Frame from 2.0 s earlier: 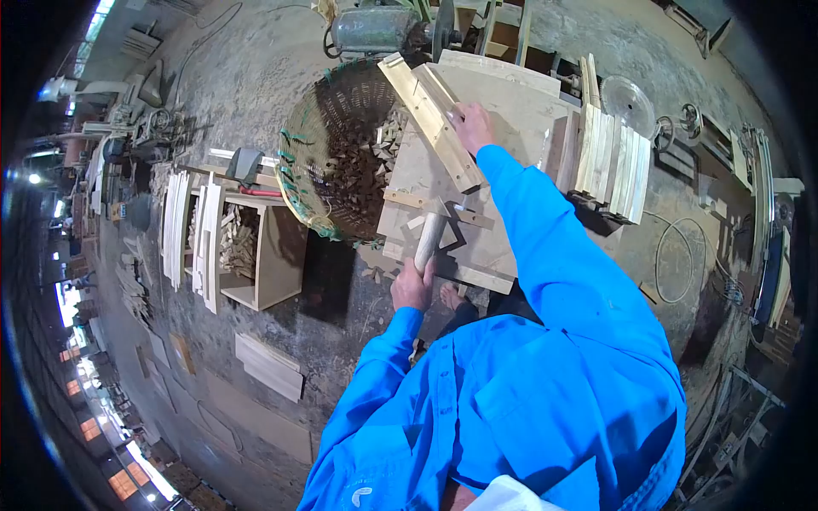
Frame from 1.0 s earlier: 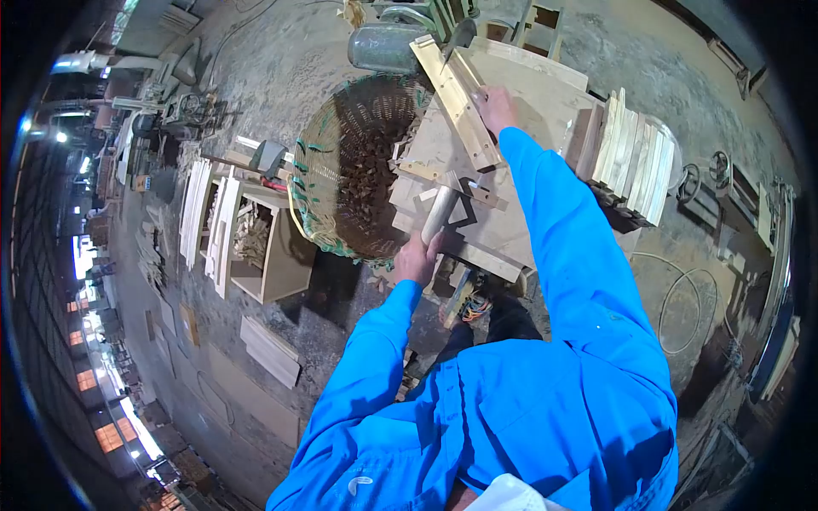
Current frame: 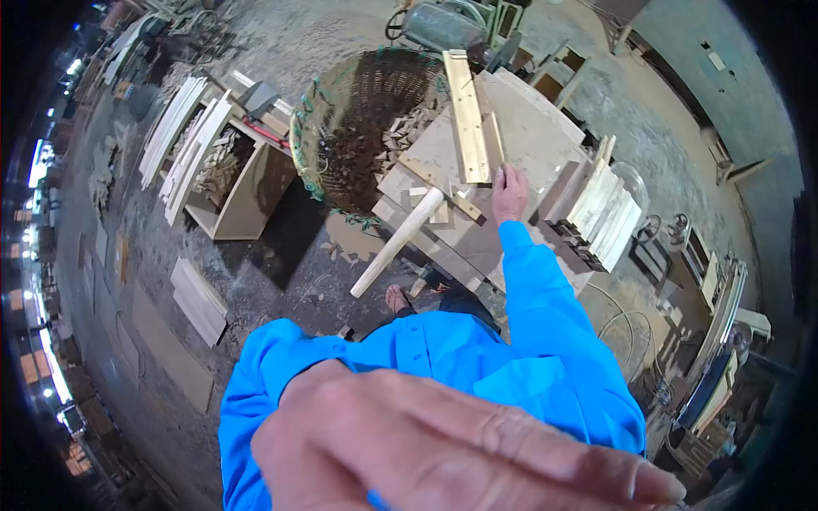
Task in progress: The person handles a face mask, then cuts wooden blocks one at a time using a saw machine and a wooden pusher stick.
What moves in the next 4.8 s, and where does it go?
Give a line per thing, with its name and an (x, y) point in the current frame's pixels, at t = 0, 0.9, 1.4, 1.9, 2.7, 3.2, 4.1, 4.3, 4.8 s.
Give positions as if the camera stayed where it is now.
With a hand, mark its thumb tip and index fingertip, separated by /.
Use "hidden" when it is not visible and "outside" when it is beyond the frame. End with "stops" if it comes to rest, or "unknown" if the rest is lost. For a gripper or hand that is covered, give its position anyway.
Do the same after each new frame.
wooden pusher stick (saw sled handle): (397, 241) (397, 241) (410, 229) (410, 226) (412, 224) (415, 219) (432, 190) (425, 200) (409, 225)
wooden block: (495, 143) (494, 147) (494, 140) (494, 134) (482, 102) (484, 91) (506, 86) (503, 91) hidden
left hand: (254, 494)/outside (229, 506)/(270, 443) (395, 248)/(382, 231) (404, 249)/(386, 253) (402, 249)/(385, 252) (406, 244)/(390, 246) (428, 212)/(408, 217) (420, 224)/(400, 228) (401, 249)/(385, 251)
right hand: (500, 173)/(506, 165) (496, 175)/(504, 168) (500, 161)/(505, 159) (491, 160)/(502, 157) (489, 120)/(493, 119) (488, 104)/(491, 105) (512, 96)/(517, 93) (506, 114)/(512, 105) (485, 109)/(489, 109)

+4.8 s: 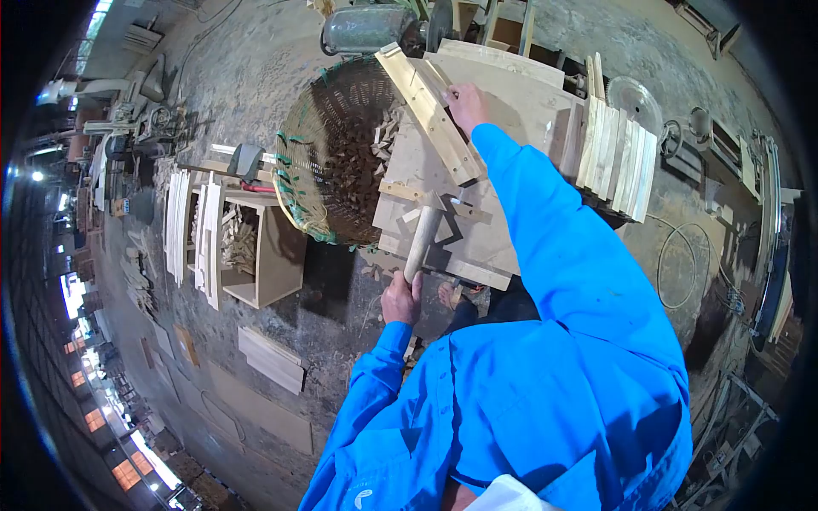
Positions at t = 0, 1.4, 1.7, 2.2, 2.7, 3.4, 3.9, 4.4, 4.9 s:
wooden pusher stick (saw sled handle): (419, 245) (427, 209) (423, 227) (420, 249) (421, 240) (428, 206) (426, 220) (415, 254) (415, 254)
wooden block: hidden (452, 61) (456, 83) (428, 73) (430, 66) (438, 45) (423, 152) (356, 332) hidden
left hand: (419, 275)/(405, 282) (427, 238)/(412, 247) (422, 256)/(408, 264) (417, 277)/(404, 287) (420, 270)/(406, 277) (427, 234)/(414, 244) (423, 252)/(410, 255) (356, 339)/(361, 332) (251, 315)/(259, 306)
right hand: (444, 94)/(449, 92) (463, 69)/(466, 60) (462, 84)/(467, 78) (432, 80)/(435, 79) (432, 70)/(435, 71) (440, 47)/(445, 47) (433, 165)/(434, 159) (392, 320)/(390, 309) (439, 306)/(443, 292)

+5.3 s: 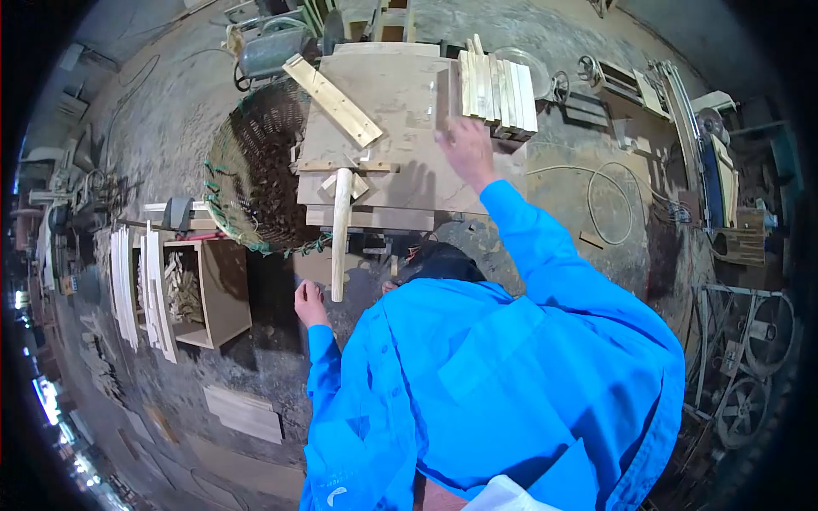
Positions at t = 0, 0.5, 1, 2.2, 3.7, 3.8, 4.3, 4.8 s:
wooden pusher stick (saw sled handle): (340, 234) (341, 219) (342, 216) (346, 204) (343, 186) (343, 188) (343, 201) (343, 196)
wooden block: (444, 97) (438, 95) (429, 78) (329, 71) (344, 61) (342, 64) (325, 70) (325, 61)
left hand: (308, 282)/(308, 279) (337, 249)/(338, 258) (338, 248)/(338, 255) (346, 222)/(338, 237) (345, 199)/(336, 216) (345, 202)/(337, 220) (342, 218)/(336, 235) (344, 212)/(337, 229)
right hand: (439, 136)/(448, 120) (420, 146)/(430, 137) (425, 98)/(427, 91) (336, 88)/(342, 85) (354, 75)/(359, 69) (355, 78)/(361, 73) (336, 80)/(342, 78) (335, 70)/(339, 69)

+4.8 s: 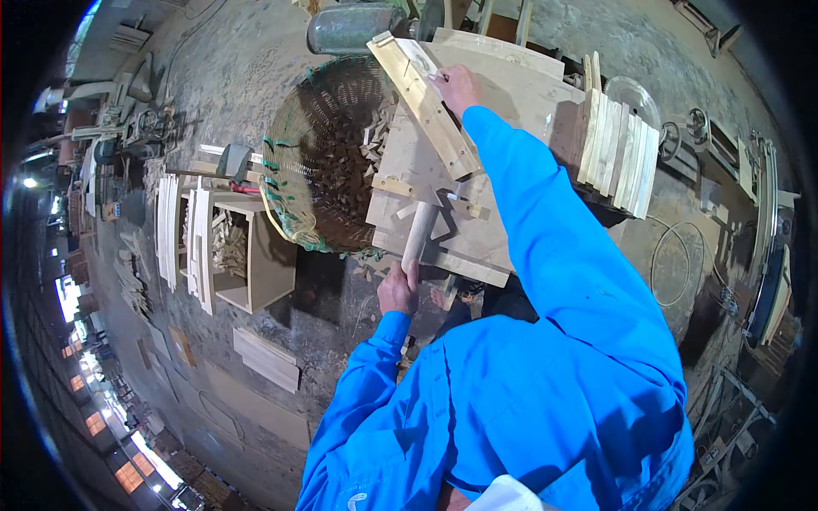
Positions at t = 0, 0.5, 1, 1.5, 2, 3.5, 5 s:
wooden pusher stick (saw sled handle): (417, 239) (425, 205) (417, 228) (414, 254) (417, 241) (415, 253) (424, 209)
wooden block: (422, 64) (437, 45) (444, 71) (421, 74) (424, 66) (420, 75) (432, 40)
left hand: (414, 262)/(402, 274) (421, 227)/(410, 240) (416, 252)/(403, 264) (410, 278)/(399, 288) (413, 267)/(403, 278) (410, 278)/(400, 288) (422, 233)/(409, 244)
right hand: (434, 79)/(438, 77) (444, 52)/(446, 46) (453, 87)/(459, 82) (432, 88)/(435, 86) (435, 76)/(434, 75) (427, 86)/(434, 87) (432, 43)/(439, 41)

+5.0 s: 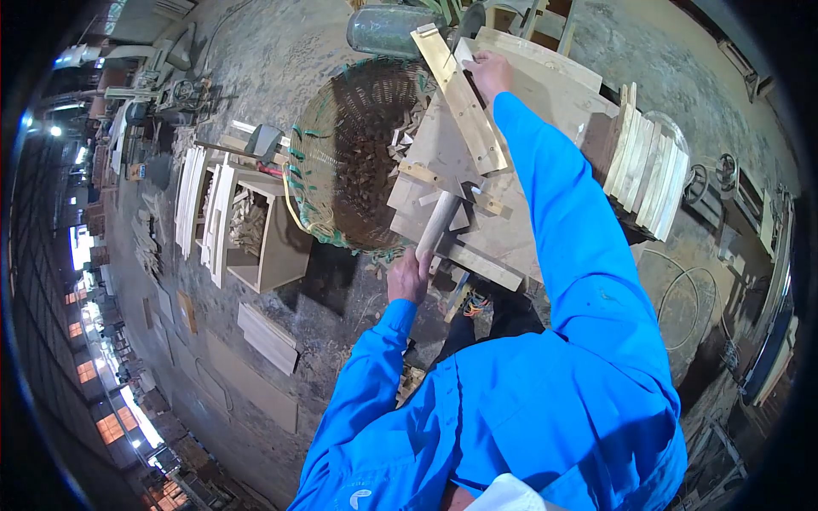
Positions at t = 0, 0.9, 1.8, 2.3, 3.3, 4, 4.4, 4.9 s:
wooden pusher stick (saw sled handle): (435, 227) (416, 277) (428, 249) (439, 222) (396, 292) (393, 295) (400, 292) (401, 291)
wooden block: (465, 56) (442, 93) (450, 60) (468, 45) hidden hidden hidden hidden
wooden block: hidden hidden hidden hidden hidden hidden (579, 251) (575, 226)
left hand: (429, 252)/(415, 259) (408, 299)/(398, 306) (420, 271)/(409, 280) (432, 247)/(419, 256) (398, 301)/(391, 305) (393, 311)/(392, 307) (395, 310)/(388, 312) (396, 311)/(388, 314)
right hand: (465, 59)/(472, 58) (449, 97)/(456, 103) (454, 61)/(459, 66) (468, 46)/(472, 50) (531, 147)/(527, 147) (418, 299)/(422, 278) (542, 311)/(564, 297) (530, 273)/(553, 252)

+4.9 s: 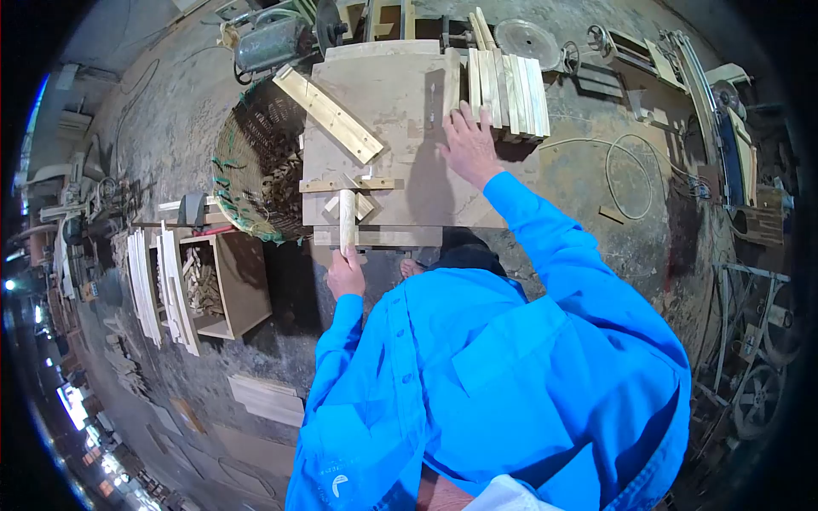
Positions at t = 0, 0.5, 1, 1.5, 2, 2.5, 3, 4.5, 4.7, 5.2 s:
wooden pusher stick (saw sled handle): (348, 227) (347, 225) (346, 228) (346, 226) (348, 225) (348, 220) (347, 187) (347, 203) (347, 208) (346, 193)
wooden block: (452, 84) (431, 84) (382, 97) (344, 102) (325, 84) (321, 80) (325, 56) (328, 71) (323, 71) (325, 59)
left hand: (351, 246)/(347, 259) (347, 245)/(345, 259) (349, 245)/(345, 261) (350, 244)/(345, 259) (350, 245)/(344, 258) (349, 241)/(346, 256) (347, 205)/(344, 221) (349, 226)/(344, 241) (349, 228)/(343, 242) (349, 212)/(344, 229)
right hand: (443, 144)/(451, 118) (419, 122)/(420, 106) (403, 133)/(390, 115) (362, 122)/(370, 112) (339, 96)/(341, 93) (335, 91)/(338, 91) (339, 67)/(341, 67) (341, 82)/(343, 76) (336, 80)/(337, 76) (336, 68)/(337, 66)

